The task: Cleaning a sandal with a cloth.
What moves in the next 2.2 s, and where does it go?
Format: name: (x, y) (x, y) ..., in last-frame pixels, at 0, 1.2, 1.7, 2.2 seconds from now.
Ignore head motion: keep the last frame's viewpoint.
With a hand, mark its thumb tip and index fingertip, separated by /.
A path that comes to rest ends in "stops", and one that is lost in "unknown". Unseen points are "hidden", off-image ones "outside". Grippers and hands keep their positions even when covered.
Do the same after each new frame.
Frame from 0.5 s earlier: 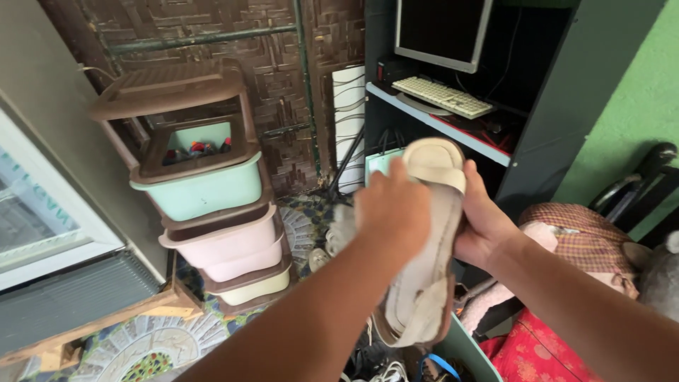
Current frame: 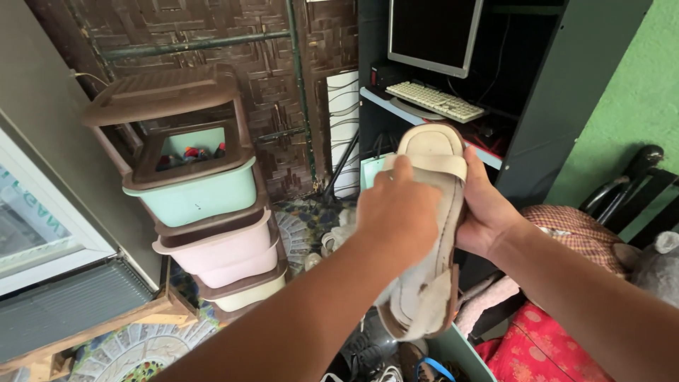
beige strap sandal: (428, 236) (435, 246) stops
gray cloth: (384, 265) (375, 224) (383, 220) (403, 238)
left hand: (415, 208)/(428, 198) (382, 149)/(383, 148) (350, 143)/(356, 142) (379, 204)/(351, 178)
right hand: (468, 145)/(417, 154) (480, 158)/(422, 169) (482, 165)/(429, 175) (485, 164)/(431, 171)

